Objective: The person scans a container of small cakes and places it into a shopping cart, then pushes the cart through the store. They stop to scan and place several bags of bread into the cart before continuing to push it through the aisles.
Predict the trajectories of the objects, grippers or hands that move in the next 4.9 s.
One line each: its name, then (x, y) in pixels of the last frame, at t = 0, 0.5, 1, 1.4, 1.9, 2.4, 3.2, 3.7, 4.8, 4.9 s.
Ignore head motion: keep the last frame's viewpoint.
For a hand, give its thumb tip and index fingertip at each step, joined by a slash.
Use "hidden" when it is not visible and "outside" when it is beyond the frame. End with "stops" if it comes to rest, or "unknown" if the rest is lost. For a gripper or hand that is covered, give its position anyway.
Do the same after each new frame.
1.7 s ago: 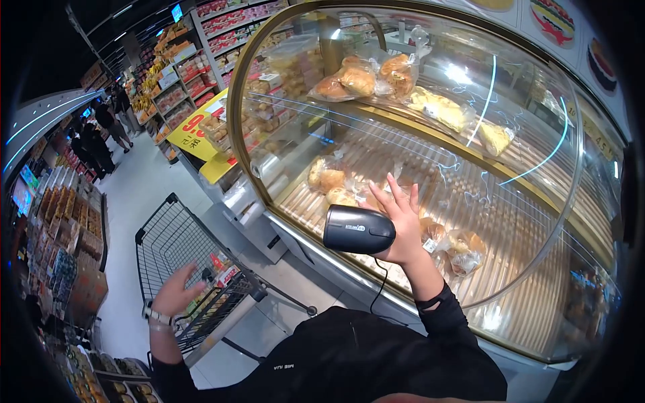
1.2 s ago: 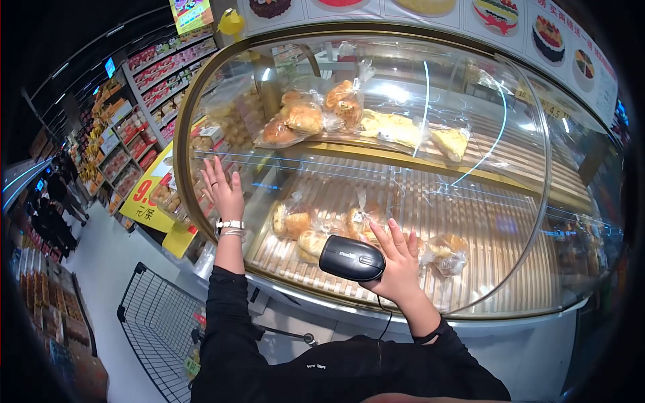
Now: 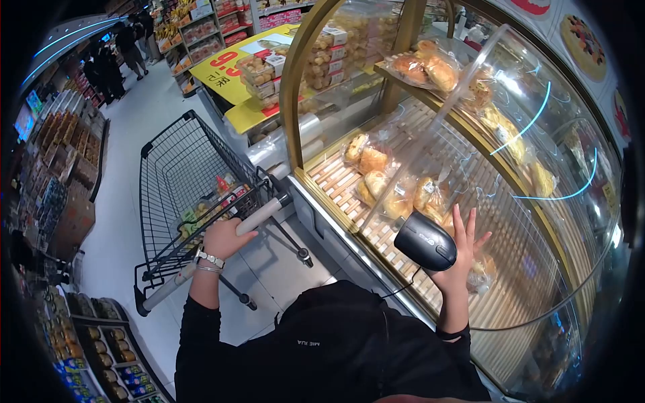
wire shopping cart: (197, 201) (202, 203) (192, 188) stops
black and orange barcode scanner: (424, 243) (458, 263) (426, 284) (422, 250) (400, 219) (413, 203) (414, 206) (408, 209) (418, 212) (421, 212)
curved sliding glass door: (509, 196) (528, 216) (544, 234) (556, 221) (551, 223) stops
bag of pale round buns: (381, 191) (381, 191) (381, 191) (381, 191) (388, 194) (381, 198) (386, 205) (381, 199) (396, 183) (402, 178)
left hand: (257, 236)/(242, 235) (265, 234)/(247, 229) (317, 213)/(304, 185) (358, 200)/(362, 182) (375, 183)/(367, 178) (374, 191)/(371, 176) (401, 191)/(399, 190) (392, 184)/(390, 185) (391, 182)/(386, 169) (392, 184)/(388, 163)
right hand: (426, 246)/(437, 225) (453, 265)/(472, 246) (429, 278)/(438, 258) (421, 252)/(436, 240) (392, 225)/(398, 220) (411, 201)/(411, 202) (413, 203)/(411, 204) (408, 206)/(405, 208) (414, 208)/(409, 201) (417, 210)/(413, 200)

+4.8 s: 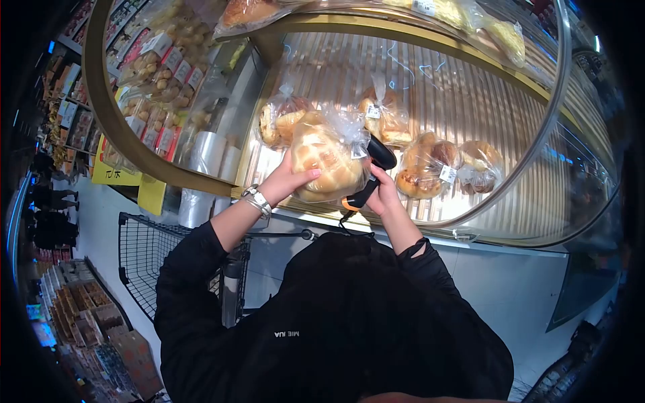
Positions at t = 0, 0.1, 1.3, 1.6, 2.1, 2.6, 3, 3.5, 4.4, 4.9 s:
black and orange barcode scanner: (377, 166) (381, 168) (151, 274) (167, 264) (161, 261) (376, 226) (404, 186) (401, 202) (443, 221) (442, 212)
curved sliding glass door: (574, 161) (574, 161) (574, 161) (574, 161) (574, 161) (574, 161) (574, 161) (571, 216) (573, 223) (611, 180)
bag of pale round buns: (328, 159) (328, 156) (153, 291) (203, 265) (197, 273) stops
left hand: (319, 171)/(306, 147) (320, 182)/(300, 145) (140, 312)/(144, 298) (187, 276)/(190, 267) (187, 283)/(165, 273) (245, 293)/(235, 268) (258, 254)/(252, 250) (258, 252)/(251, 251) (276, 212)/(274, 205) (356, 191)/(363, 171)
right hand: (369, 167)/(359, 158) (373, 172)/(362, 157) (144, 274)/(149, 276) (160, 263)/(167, 265) (159, 264)/(160, 261) (366, 243)/(369, 235) (386, 210)/(401, 190) (399, 227)/(410, 213) (440, 242)/(449, 234) (434, 224)/(442, 220)

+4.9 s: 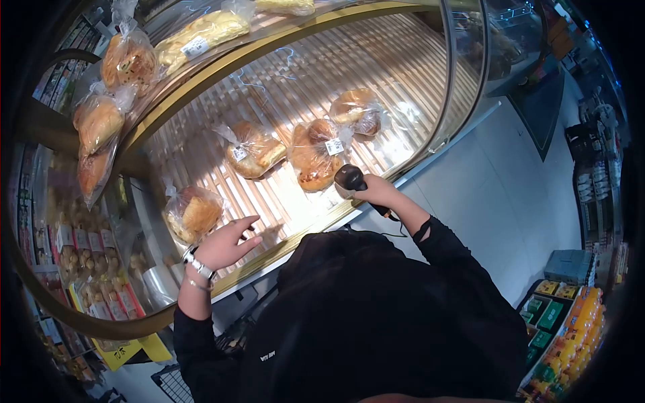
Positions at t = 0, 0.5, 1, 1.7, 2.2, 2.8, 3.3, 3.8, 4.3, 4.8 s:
black and orange barcode scanner: (352, 180) (320, 139) (328, 136) (341, 129) (302, 227) outside outside outside outside (485, 234)
bag of golden bread wedges: (254, 150) (260, 150) (256, 157) (264, 257) (314, 355) outside outside outside outside outside
bag of brown pastries: (316, 153) (316, 153) (309, 153) (310, 192) (319, 257) outside outside (268, 402) outside (253, 401)
left hand: (258, 239)/(254, 217) (251, 144)/(238, 138) (249, 173)/(250, 165) (197, 287)/(208, 279) (280, 391)/(281, 380) unknown
right hand: (353, 196)/(359, 185) (320, 151)/(322, 145) (326, 149)/(326, 144) (354, 132)/(332, 133) (316, 231)/(295, 234) outside outside outside outside (494, 256)/(457, 219)

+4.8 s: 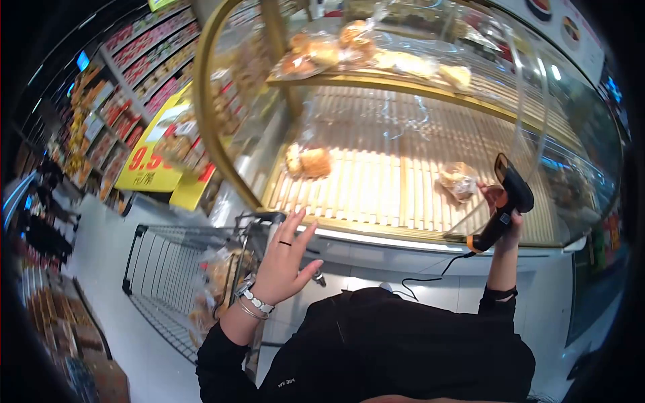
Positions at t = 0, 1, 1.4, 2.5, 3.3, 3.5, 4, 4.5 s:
black and orange barcode scanner: (508, 196) (552, 197) (551, 197) (495, 153) (437, 146) (425, 146) (410, 142) (403, 140)
curved sliding glass door: (531, 136) (526, 116) (502, 107) (419, 89) (378, 89) (373, 88) (365, 91) (368, 92)
left hand: (322, 264)/(317, 224) (518, 185)/(531, 154) (483, 177)/(498, 147) (343, 163)/(332, 102) (290, 156)/(268, 101) (281, 156)/(257, 102) (271, 154)/(246, 105) (265, 152)/(241, 106)
right hand: (512, 214)/(493, 184) (550, 205)/(549, 193) (548, 207)/(548, 194) (489, 163)/(505, 131) (435, 157)/(443, 141) (424, 159)/(432, 141) (404, 152)/(416, 135) (398, 150)/(409, 133)

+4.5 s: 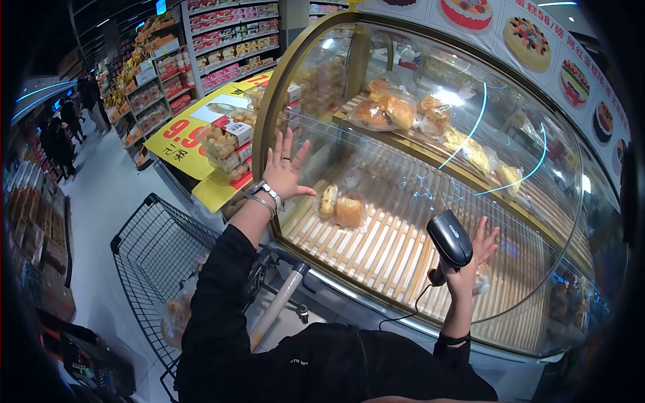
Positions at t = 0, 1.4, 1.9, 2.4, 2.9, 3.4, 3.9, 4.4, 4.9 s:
wire shopping cart: (173, 277) (119, 256) (99, 218) (94, 193) (100, 170) (118, 144) (135, 125) (153, 110) (177, 96)
black and orange barcode scanner: (450, 241) (158, 277) (115, 236) (94, 214) (90, 193) (99, 166) (115, 143) (133, 124) (155, 108)
curved sliding glass door: (428, 171) (384, 170) (384, 170) hidden hidden hidden hidden hidden hidden
left hand: (312, 195)/(308, 141) (127, 313)/(122, 313) (92, 259)/(91, 259) (78, 228)/(78, 229) (80, 195)/(81, 195) (94, 166)/(95, 165) (112, 141)/(113, 140) (131, 121)/(133, 122) (154, 105)/(155, 106)
right hand: (442, 250)/(457, 234) (169, 280)/(159, 266) (122, 232)/(121, 225) (99, 214)/(100, 208) (92, 192)/(94, 188) (100, 166)/(104, 163) (114, 145)/(118, 142) (131, 125)/(135, 123) (154, 109)/(158, 108)

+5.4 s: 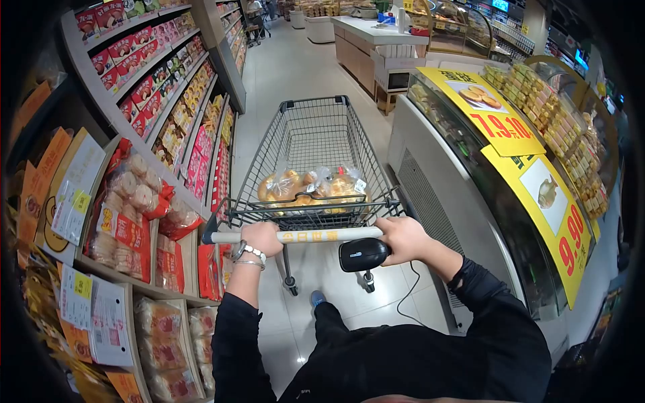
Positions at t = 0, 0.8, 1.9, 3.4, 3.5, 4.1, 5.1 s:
wire shopping cart: (312, 166) (303, 84) (305, 60) (329, 54) (328, 54) (337, 55) (367, 54)
black and orange barcode scanner: (364, 254) (325, 129) (289, 87) (307, 73) (307, 73) (325, 72) (361, 69)
left hand: (274, 242)/(274, 240) (274, 123)/(275, 124) (274, 79)/(275, 80) (300, 67)/(302, 67) (300, 66)/(301, 67) (315, 67)/(317, 68) (348, 63)/(350, 64)
right hand: (382, 261)/(387, 246) (334, 133)/(338, 126) (291, 89)/(296, 86) (308, 74)/(313, 73) (307, 74)/(312, 73) (324, 74)/(329, 72) (362, 70)/(366, 69)

